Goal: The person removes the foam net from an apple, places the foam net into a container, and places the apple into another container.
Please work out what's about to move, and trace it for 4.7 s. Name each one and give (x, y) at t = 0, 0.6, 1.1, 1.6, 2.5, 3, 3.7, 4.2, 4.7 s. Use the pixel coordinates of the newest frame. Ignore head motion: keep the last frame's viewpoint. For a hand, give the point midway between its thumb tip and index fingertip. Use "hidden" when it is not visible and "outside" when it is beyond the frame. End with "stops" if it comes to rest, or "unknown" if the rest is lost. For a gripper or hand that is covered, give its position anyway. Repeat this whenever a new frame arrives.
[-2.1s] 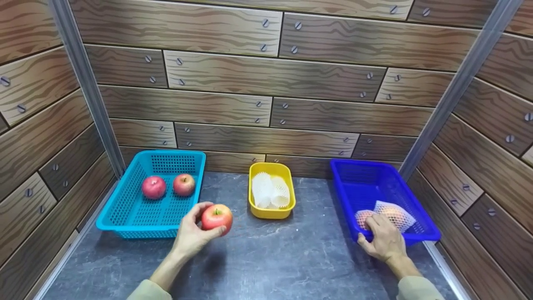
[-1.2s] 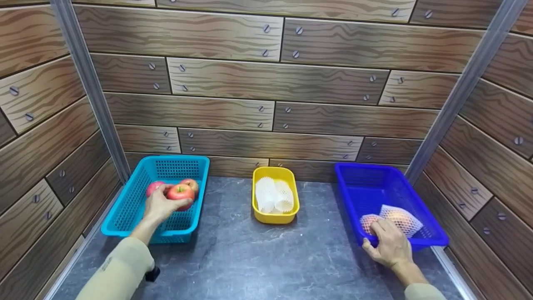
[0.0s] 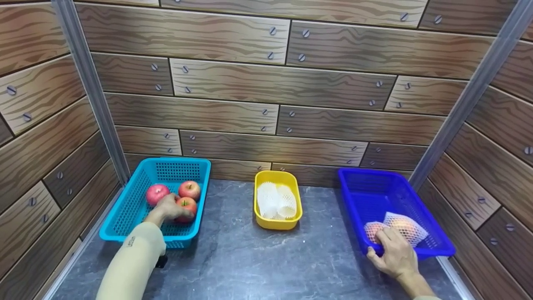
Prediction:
red-yellow apple: (403, 228) (403, 228) (403, 228) (403, 228) (403, 228) (403, 228) (400, 223) (397, 219) (400, 217)
white foam net: (406, 227) (406, 227) (406, 227) (406, 227) (406, 227) (406, 227) (399, 223) (395, 218) (399, 216)
left hand: (197, 210) (195, 199) (192, 205) (192, 227) (192, 235) stops
right hand: (379, 246) (379, 246) (379, 247) (379, 246) (378, 247) (395, 228) (404, 227) (402, 221) (404, 220)

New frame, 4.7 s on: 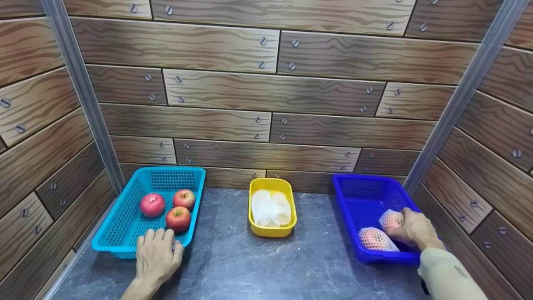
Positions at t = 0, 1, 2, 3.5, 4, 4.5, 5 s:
red-yellow apple: (394, 222) (356, 213) (287, 264) (283, 261) (279, 252) stops
white foam net: (391, 221) (354, 215) (283, 268) (279, 265) (276, 257) stops
left hand: (184, 245) (185, 244) (186, 245) (219, 237) (260, 247) (270, 250) (278, 249)
right hand: (398, 225) (361, 212) (294, 262) (288, 261) (283, 252) stops

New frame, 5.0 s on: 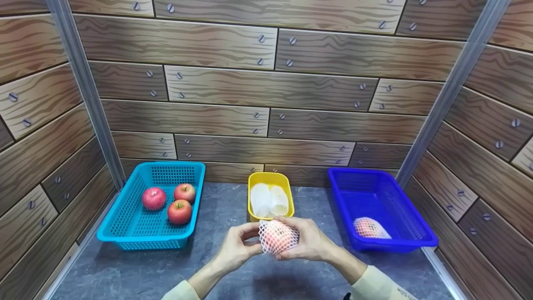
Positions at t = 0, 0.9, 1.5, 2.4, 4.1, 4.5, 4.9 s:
red-yellow apple: (279, 237) (261, 238) (246, 236) (241, 242) stops
white foam net: (277, 237) (278, 240) (279, 236) (276, 170) (276, 187) stops
left hand: (277, 236) (279, 240) (265, 235) (259, 242) stops
right hand: (282, 238) (280, 239) (301, 232) (288, 178) (302, 198) (340, 213) (360, 230)

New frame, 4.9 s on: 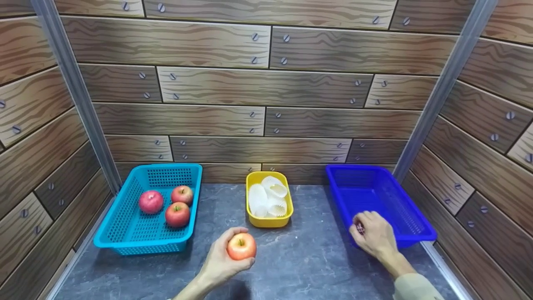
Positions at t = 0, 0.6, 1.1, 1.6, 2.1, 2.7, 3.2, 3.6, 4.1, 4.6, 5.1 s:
red-yellow apple: (242, 247) (221, 238) (189, 215) (160, 206) (151, 214) stops
left hand: (259, 246) (238, 236) (206, 214) (174, 207) (163, 215) (163, 221) (162, 215) (166, 213) (182, 222) (189, 237) (190, 240)
right hand: (359, 226) (365, 235) stops

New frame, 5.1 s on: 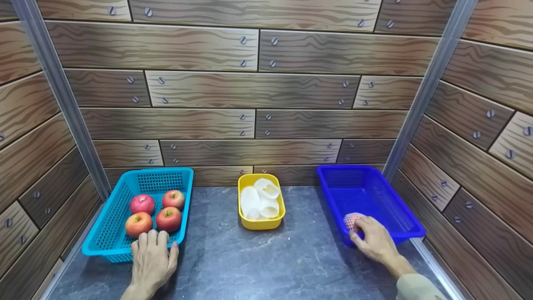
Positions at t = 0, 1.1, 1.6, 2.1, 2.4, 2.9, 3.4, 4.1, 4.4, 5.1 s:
red-yellow apple: (355, 222) (356, 222) (354, 220) (355, 206) (344, 205) (307, 225) (287, 248) (286, 253) (285, 251) (279, 235)
white foam net: (355, 221) (356, 222) (354, 220) (355, 206) (342, 205) (306, 226) (287, 249) (285, 253) (284, 251) (278, 235)
left hand: (181, 245) (181, 245) (182, 244) (181, 244) (182, 244) (182, 244) (182, 244) (182, 244) (183, 241) (228, 231)
right hand: (359, 233) (360, 224) (359, 222) (358, 208) (348, 204) (314, 226) (294, 247) (289, 254) (288, 251) (283, 236)

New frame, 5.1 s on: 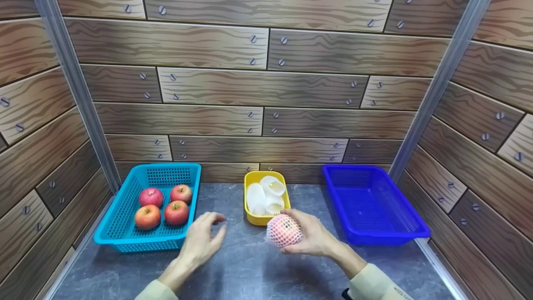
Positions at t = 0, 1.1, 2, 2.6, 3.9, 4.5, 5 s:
red-yellow apple: (284, 231) (279, 232) (264, 238) (255, 239) (233, 240) (227, 243) (228, 242)
white foam net: (283, 231) (279, 232) (278, 238) (274, 239) (265, 164) (260, 195) (262, 189)
left hand: (235, 225) (277, 231) (278, 239) (270, 240) (247, 237) (242, 241) (243, 241)
right hand: (288, 232) (282, 235) (280, 239) (292, 242) (276, 173) (264, 200) (263, 196)

